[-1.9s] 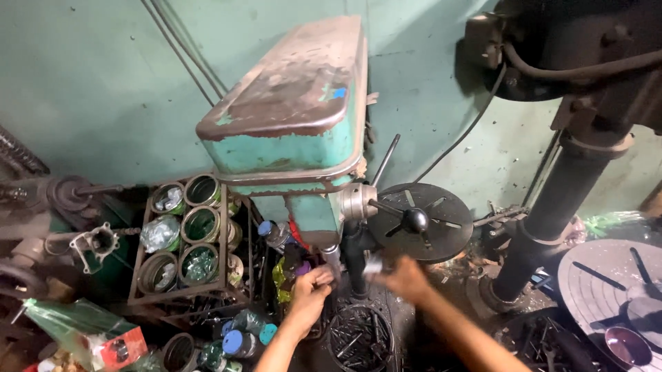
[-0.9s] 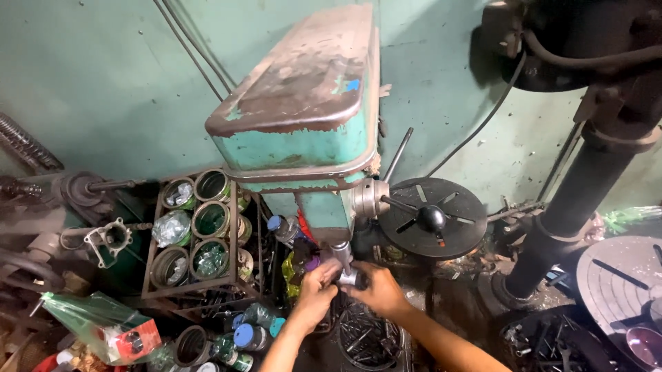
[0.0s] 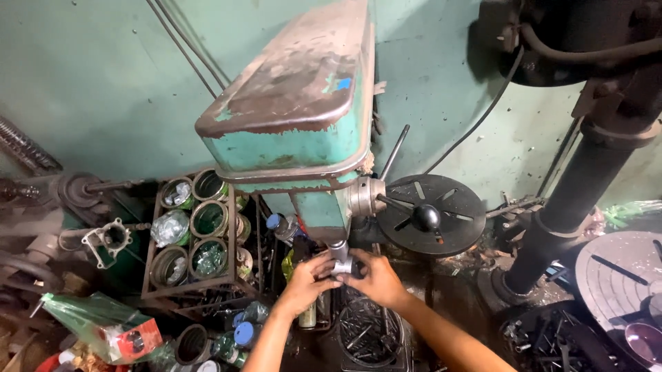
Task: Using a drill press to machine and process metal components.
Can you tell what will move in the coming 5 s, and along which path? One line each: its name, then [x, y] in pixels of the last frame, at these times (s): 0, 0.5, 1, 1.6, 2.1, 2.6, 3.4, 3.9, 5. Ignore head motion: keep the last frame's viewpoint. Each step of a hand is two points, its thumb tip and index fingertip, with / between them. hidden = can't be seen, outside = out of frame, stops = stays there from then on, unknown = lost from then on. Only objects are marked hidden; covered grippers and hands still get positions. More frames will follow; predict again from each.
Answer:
small silver piston: [343, 267] [344, 269] [344, 269] [351, 299] [347, 290] [346, 277] [347, 270] [342, 269] [348, 270]
left hand: [339, 289]/[338, 254] [339, 289]/[337, 261] [339, 288]/[334, 259] [346, 320]/[350, 277] [348, 307]/[346, 275] [344, 297]/[341, 265] [344, 287]/[336, 258] [346, 292]/[340, 261] [337, 285]/[336, 274]
right hand: [345, 281]/[349, 254] [347, 283]/[346, 260] [346, 282]/[345, 258] [361, 281]/[356, 305] [352, 302]/[350, 286] [351, 293]/[351, 272] [359, 267]/[349, 248] [353, 268]/[345, 253] [346, 281]/[347, 253]

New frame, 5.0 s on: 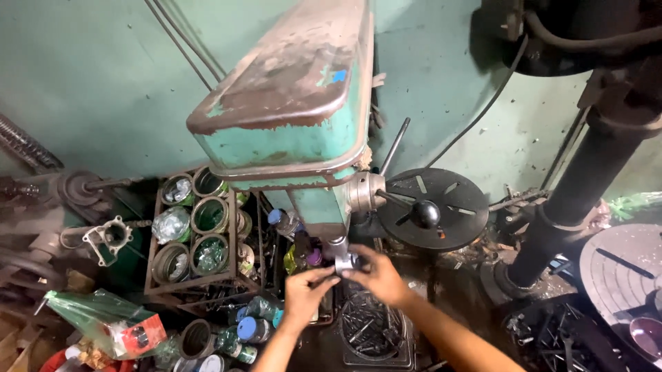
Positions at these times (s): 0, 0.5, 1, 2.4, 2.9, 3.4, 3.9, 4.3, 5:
small silver piston: [346, 263] [344, 263] [344, 265] [346, 264] [344, 262] [346, 264] [343, 267] [347, 263] [353, 290]
left hand: [335, 279]/[334, 268] [345, 278]/[335, 252] [343, 289]/[320, 247] [349, 265]/[338, 251] [346, 282]/[326, 241] [348, 278]/[336, 255] [354, 281]/[335, 249] [356, 281]/[337, 252] [353, 309]/[352, 279]
right hand: [344, 274]/[345, 247] [336, 280]/[353, 251] [346, 277]/[343, 250] [337, 275]/[353, 249] [353, 261]/[347, 238] [340, 270]/[349, 244] [352, 261]/[349, 241] [342, 274]/[350, 250] [362, 270]/[359, 293]

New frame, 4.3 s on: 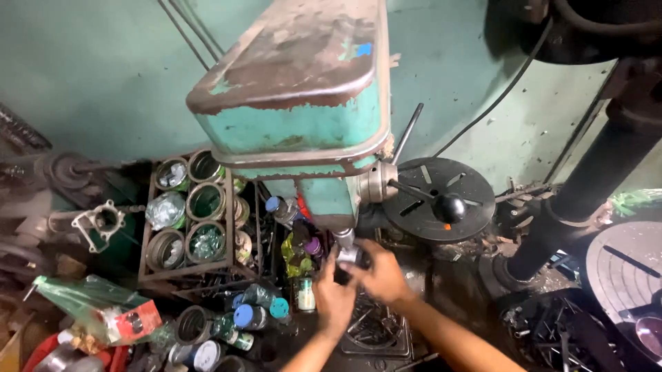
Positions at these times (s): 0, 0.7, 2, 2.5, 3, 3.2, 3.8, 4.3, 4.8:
small silver piston: [350, 256] [354, 283] [343, 255] [345, 256] [344, 259] [343, 258] [346, 254] [345, 253] [347, 259]
left hand: [359, 275]/[339, 245] [354, 303]/[353, 272] [341, 275]/[334, 242] [337, 273]/[336, 244] [340, 277]/[326, 243] [349, 276]/[337, 243] [352, 274]/[326, 242] [347, 275]/[338, 245] [339, 277]/[336, 244]
right hand: [345, 268]/[352, 243] [364, 263]/[360, 286] [349, 263]/[350, 238] [358, 246]/[353, 230] [348, 264]/[346, 238] [353, 259]/[347, 232] [344, 266]/[347, 238] [353, 264]/[345, 239] [357, 246]/[347, 235]

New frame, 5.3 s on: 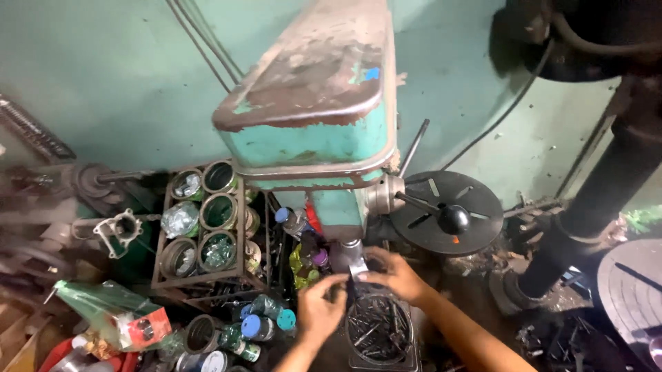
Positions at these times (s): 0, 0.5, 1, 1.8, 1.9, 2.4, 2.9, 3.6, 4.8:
small silver piston: [359, 270] [372, 294] [368, 341] [370, 348] [370, 351] [379, 360] [377, 358] [393, 368] [386, 346]
thin metal hand tool: hidden hidden hidden [399, 363] [398, 366] [401, 365] [400, 368] outside hidden
left hand: [339, 289]/[342, 273] [273, 150]/[258, 151] [342, 321]/[370, 329] [357, 329]/[363, 324] [358, 331]/[367, 325] [369, 344]/[389, 335] [373, 354]/[387, 332] [376, 357]/[401, 341] [372, 332]/[382, 327]
right hand: [362, 280]/[357, 256] [371, 310]/[365, 288] outside/[365, 330] [424, 362]/[419, 359] [416, 366]/[414, 358] outside outside [431, 339]/[385, 353] [429, 363]/[428, 358]

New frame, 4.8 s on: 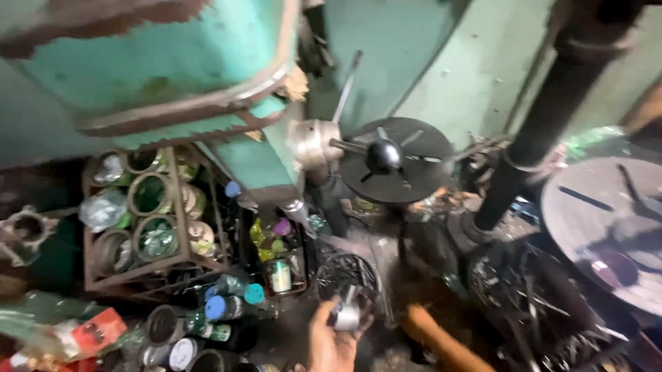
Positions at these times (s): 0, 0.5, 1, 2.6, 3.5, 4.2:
small silver piston: [348, 314] [334, 317] [304, 305] hidden [317, 322] [344, 302]
left hand: [332, 304]/[342, 296] [314, 293]/[337, 292] [287, 299]/[292, 285] [370, 337]/[379, 323] [303, 305]/[305, 301] [287, 270]/[290, 265]

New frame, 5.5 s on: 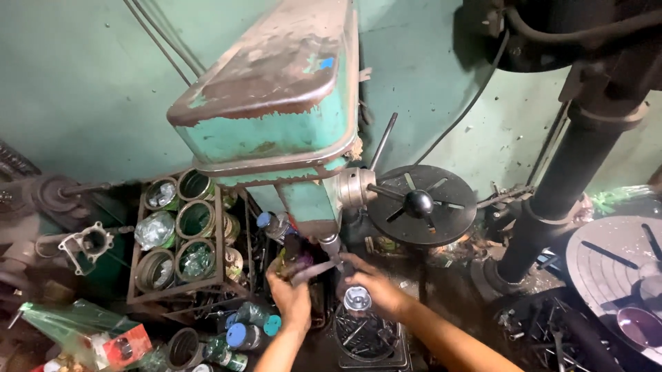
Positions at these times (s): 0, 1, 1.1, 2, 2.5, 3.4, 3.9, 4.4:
small silver piston: [357, 300] [353, 301] [346, 300] [350, 298] [354, 276] [344, 277] [338, 264] [339, 265]
sandpaper strip: [313, 272] [334, 265] [337, 265] [340, 265] [336, 261] [338, 262] hidden hidden
left hand: [307, 280]/[290, 258] [335, 269]/[331, 264] [336, 264]/[331, 262] [259, 201]/[247, 200] [329, 284]/[331, 260] [334, 281]/[334, 257] [324, 277]/[324, 247] [333, 281]/[330, 252]
right hand: [350, 281]/[338, 257] [351, 300]/[350, 266] [346, 294]/[344, 251] [347, 285]/[342, 252] [358, 281]/[353, 263] [344, 295]/[343, 267] [337, 282]/[338, 249] [350, 255]/[337, 242]

